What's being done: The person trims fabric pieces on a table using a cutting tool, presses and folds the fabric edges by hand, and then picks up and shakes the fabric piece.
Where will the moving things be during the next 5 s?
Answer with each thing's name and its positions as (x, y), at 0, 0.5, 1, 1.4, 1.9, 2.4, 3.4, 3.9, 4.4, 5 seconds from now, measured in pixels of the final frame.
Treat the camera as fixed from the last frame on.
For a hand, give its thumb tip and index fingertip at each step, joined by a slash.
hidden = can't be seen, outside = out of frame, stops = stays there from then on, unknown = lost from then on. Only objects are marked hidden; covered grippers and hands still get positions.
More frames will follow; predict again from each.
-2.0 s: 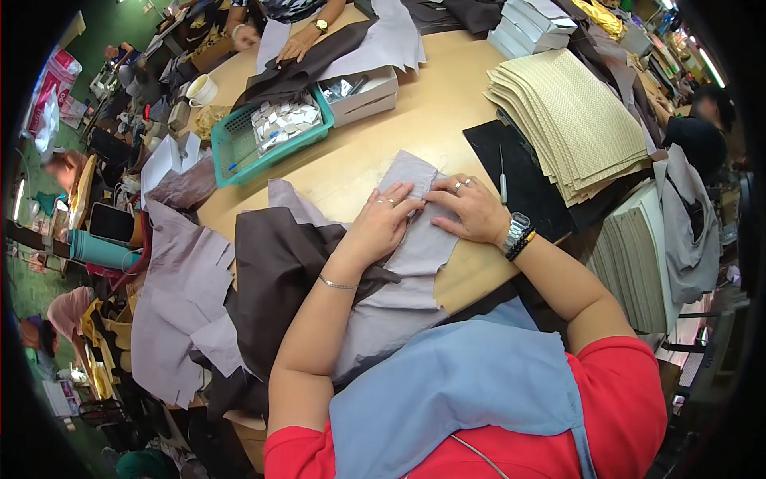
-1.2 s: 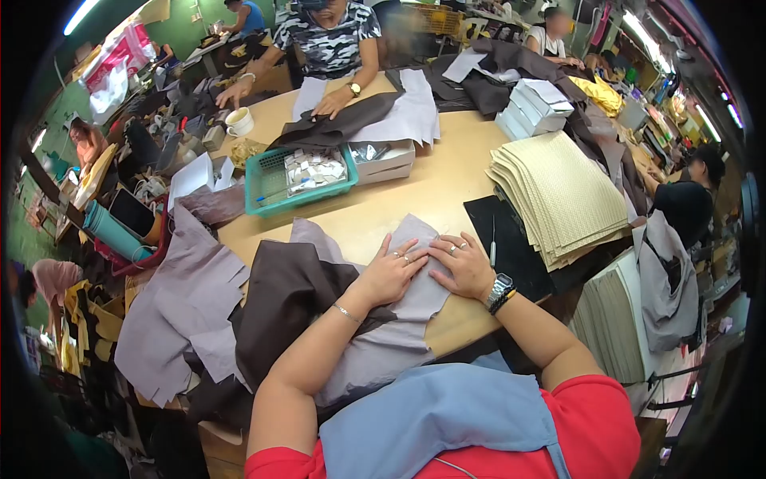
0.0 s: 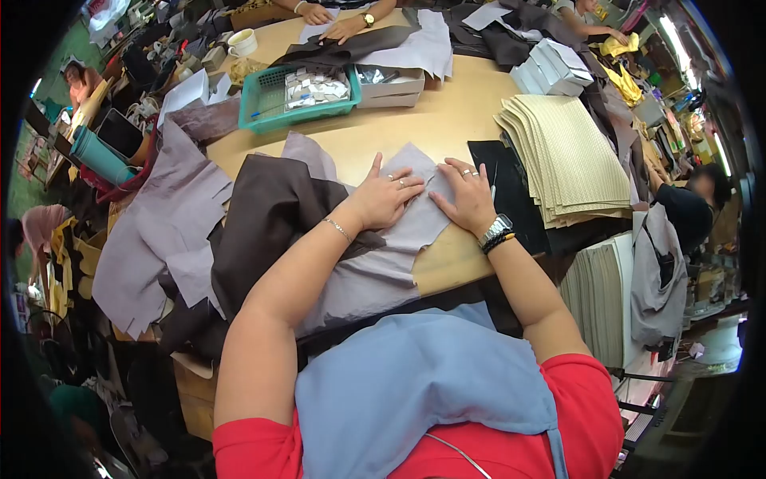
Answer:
lavender and dark brown sewn fabric piece: (329, 239) (323, 244) (323, 246) (320, 246) (318, 246) (316, 242) (313, 243) (311, 245) (311, 240) (302, 237)
gray-handled pointed cutting tool: (493, 189) (493, 189) (493, 189) (493, 189) (493, 189) (493, 189) (493, 189) (493, 189) (494, 199) (410, 208)
left hand: (400, 204)/(420, 189) (398, 205)/(411, 200) (389, 215)/(404, 210) (390, 219)/(400, 212) (389, 228)/(392, 218) (389, 226)/(386, 213) (387, 237)/(376, 228) (387, 238)/(375, 228) (392, 239)/(382, 206) (396, 244)/(392, 196)
right hand: (433, 194)/(442, 166) (430, 202)/(429, 181) (430, 205)/(423, 187) (433, 205)/(420, 190) (433, 210)/(408, 200) (420, 213)/(406, 205) (418, 229)/(395, 221) (419, 241)/(392, 226) (487, 182)/(504, 165) (423, 207)/(417, 204)

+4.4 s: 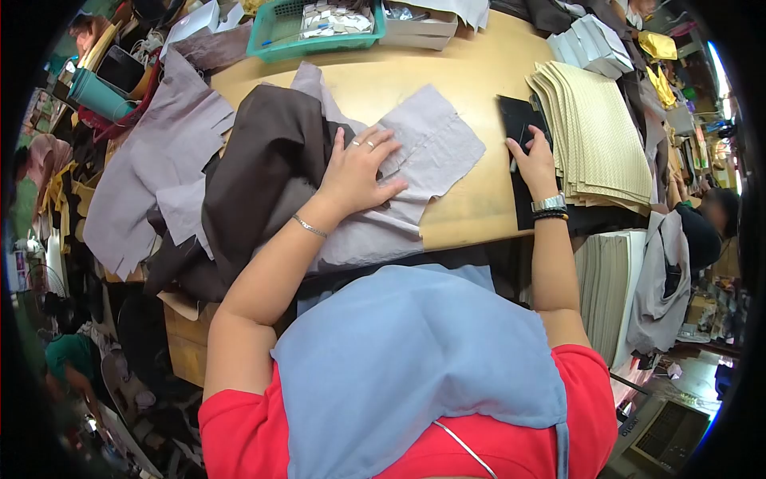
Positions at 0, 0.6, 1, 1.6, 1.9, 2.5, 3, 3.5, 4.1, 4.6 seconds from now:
gray-handled pointed cutting tool: (515, 162) (427, 154) (410, 166) (410, 174) (502, 134) (530, 152) stops
left hand: (402, 184)/(395, 148) (406, 191)/(407, 138) (404, 194)/(408, 138) (404, 195)/(407, 136) (405, 195)/(406, 135) (406, 194)/(402, 138) (406, 192)/(397, 142) stops
right hand: (511, 142)/(530, 128) (441, 155)/(434, 151) (423, 165)/(418, 161) (418, 174)/(417, 171) (503, 137)/(503, 133) (419, 174)/(413, 159) (417, 174)/(406, 161) (417, 180)/(400, 163) (417, 185)/(398, 172) (416, 184)/(394, 172)

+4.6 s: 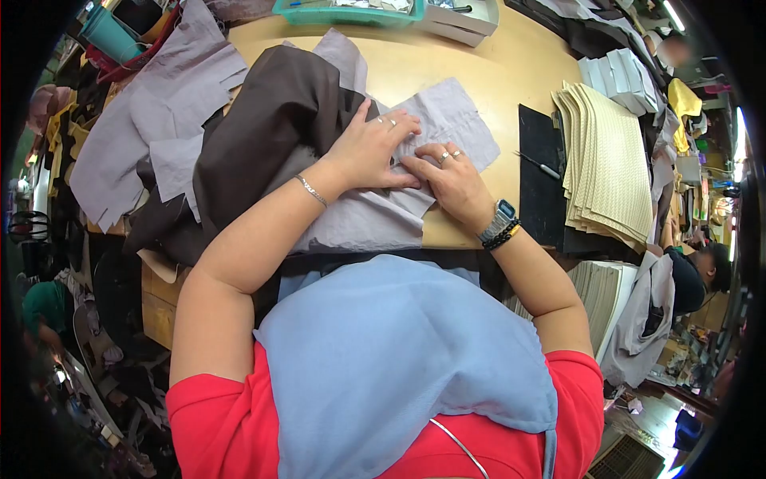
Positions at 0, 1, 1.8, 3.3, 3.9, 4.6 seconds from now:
lavender and dark brown sewn fabric piece: (309, 151) (312, 151) (314, 153) (319, 151) (328, 152) (321, 149)
right hand: (426, 177)/(406, 161) (425, 171)/(419, 155) (410, 165)/(410, 159) (426, 175)/(417, 160) (443, 161)/(449, 132) (450, 152)/(454, 131)

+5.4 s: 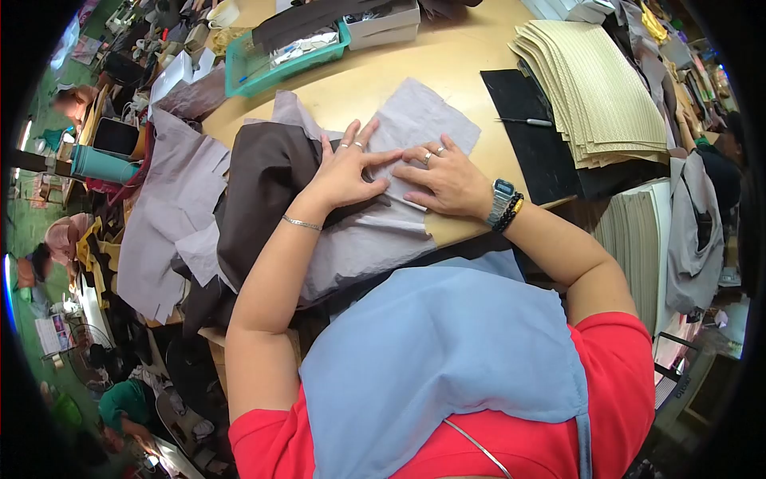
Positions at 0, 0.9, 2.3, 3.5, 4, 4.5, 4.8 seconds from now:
lavender and dark brown sewn fabric piece: (311, 194) (308, 195) (315, 195) (332, 220) (712, 151) (672, 144) (400, 102)
left hand: (385, 189)/(398, 156) (390, 188)/(384, 178) (354, 171)/(363, 160) (437, 233)/(423, 210) (389, 208)/(387, 180) (455, 172)/(422, 102) (345, 75)/(290, 32)
right hand: (409, 197)/(399, 174) (425, 155)/(427, 129) (451, 119)/(444, 117) (395, 218)/(386, 185) unknown

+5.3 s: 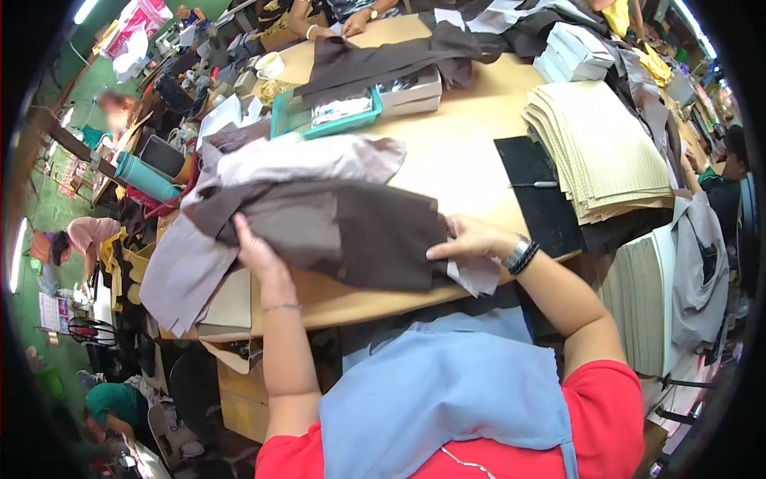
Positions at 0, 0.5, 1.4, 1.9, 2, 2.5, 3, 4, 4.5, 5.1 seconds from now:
lavender and dark brown sewn fabric piece: (329, 216) (321, 259) (322, 250) (328, 247) (325, 244) (333, 225) (349, 239) (339, 239) (344, 240) (331, 242)
left hand: (238, 213)/(249, 215) (235, 266)/(169, 274) (379, 203)/(378, 206) (356, 201)/(363, 193) (367, 204)/(374, 200) (278, 208)/(279, 218) (350, 291)/(334, 275) (388, 282)/(369, 256) (391, 295)/(384, 280) (391, 185)/(394, 171)
right hand: (428, 255)/(417, 235) (468, 201)/(463, 182) (465, 210)/(468, 175) (419, 212)/(409, 185) (411, 216)/(402, 192) (400, 206)/(396, 170) (472, 192)/(472, 176) (474, 194)/(464, 208) (456, 181)/(466, 163) (465, 211)/(462, 186)

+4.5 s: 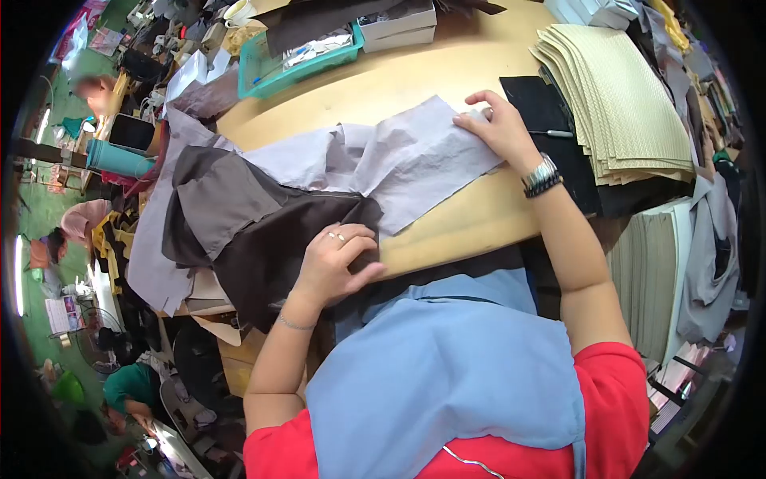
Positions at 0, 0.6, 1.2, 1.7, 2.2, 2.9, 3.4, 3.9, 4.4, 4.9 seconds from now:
lavender and dark brown sewn fabric piece: (323, 198) (312, 199) (314, 198) (310, 202) (322, 192) (296, 201) (299, 199) (312, 191) (300, 200) (297, 204)
gray-handled pointed cutting tool: (552, 133) (552, 133) (552, 133) (552, 133) (521, 133) (459, 137) (475, 139) (508, 119) (454, 129) (417, 151)
left hand: (380, 260)/(370, 243) (377, 129)/(381, 113) (417, 159)/(431, 130) (415, 198)/(397, 131) (423, 194)/(423, 141) (393, 194)/(390, 153) (376, 191)/(376, 180) (383, 194)/(375, 183) (392, 211)/(393, 148) (391, 219)/(391, 146)
right hand: (455, 124)/(467, 103) (466, 161)/(462, 131) (429, 164)/(426, 150) (437, 167)/(425, 160) (515, 138)/(507, 113) (457, 143)/(451, 133) (462, 160)/(465, 157) (487, 134)/(488, 131) (427, 148)/(429, 138) (394, 171)/(395, 161)

